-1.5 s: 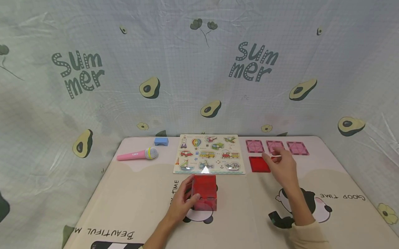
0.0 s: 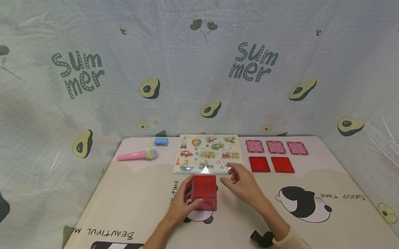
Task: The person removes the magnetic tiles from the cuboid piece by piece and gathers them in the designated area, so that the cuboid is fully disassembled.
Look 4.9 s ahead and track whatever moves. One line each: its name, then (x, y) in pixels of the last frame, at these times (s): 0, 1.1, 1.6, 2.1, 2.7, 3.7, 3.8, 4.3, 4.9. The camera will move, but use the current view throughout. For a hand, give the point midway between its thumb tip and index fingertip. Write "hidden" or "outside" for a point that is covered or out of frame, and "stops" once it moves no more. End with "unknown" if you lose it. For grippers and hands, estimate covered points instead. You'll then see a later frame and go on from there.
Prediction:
red square magnetic tile: (204, 186) (204, 186) (204, 186) (204, 186) (204, 186) (206, 186) (206, 185) (206, 184) (214, 173)
right hand: (221, 173) (208, 182) (208, 183) (208, 183) (208, 183) (209, 181) (209, 181) (211, 178) (219, 174)

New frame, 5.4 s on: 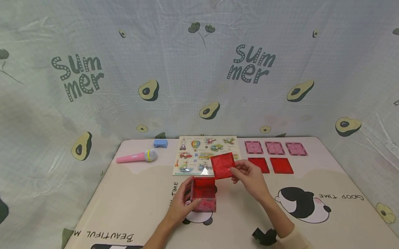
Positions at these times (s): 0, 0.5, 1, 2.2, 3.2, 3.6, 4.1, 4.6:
red square magnetic tile: (223, 165) (237, 157) (253, 148) (300, 147) (308, 163) (306, 165) stops
right hand: (228, 167) (242, 159) (258, 152) (305, 151) (316, 163) (315, 164) (312, 169) (311, 169)

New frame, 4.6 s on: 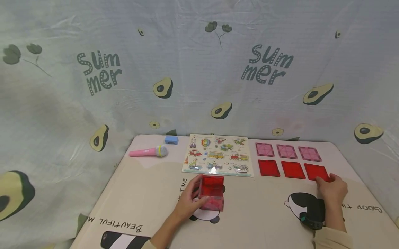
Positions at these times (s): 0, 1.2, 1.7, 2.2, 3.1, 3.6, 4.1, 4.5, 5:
right hand: (325, 176) (321, 169) (314, 160) (293, 153) (244, 165) (223, 179) (212, 193) (212, 202) (214, 204)

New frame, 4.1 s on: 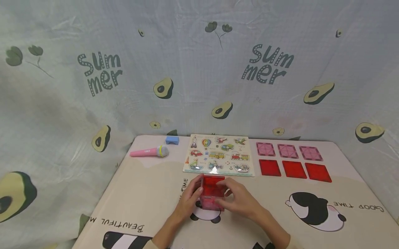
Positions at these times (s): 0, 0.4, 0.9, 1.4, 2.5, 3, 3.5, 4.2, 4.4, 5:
pink square magnetic tile: (211, 203) (213, 203) (213, 203) (213, 203) (215, 200) (223, 192) (235, 183) (252, 177) (256, 177) (271, 178)
right hand: (213, 193) (213, 202) (215, 204) (215, 204) (218, 201) (225, 192) (236, 182) (254, 172) (259, 170) (273, 172)

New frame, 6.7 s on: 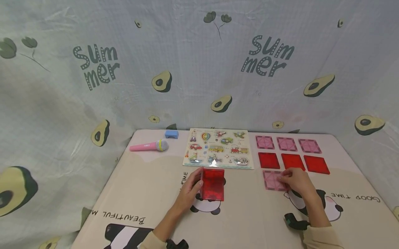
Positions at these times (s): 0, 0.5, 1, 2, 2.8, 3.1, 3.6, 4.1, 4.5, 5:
red square magnetic tile: (214, 174) (214, 174) (214, 174) (214, 174) (214, 174) (214, 174) (214, 174) (216, 173) (216, 173) (221, 166)
right hand: (278, 177) (279, 175) (275, 170) (249, 161) (223, 168) (219, 171) (217, 174) (219, 173) (219, 172) (224, 168)

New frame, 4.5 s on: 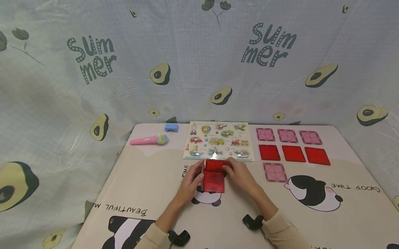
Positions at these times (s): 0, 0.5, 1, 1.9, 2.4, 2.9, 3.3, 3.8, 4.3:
red square magnetic tile: (216, 166) (221, 159) (233, 153) (269, 150) (287, 150) (299, 157) (301, 166) (300, 172) (300, 173)
right hand: (220, 165) (225, 162) (236, 153) (275, 145) (293, 143) (305, 150) (307, 160) (306, 170) (304, 175)

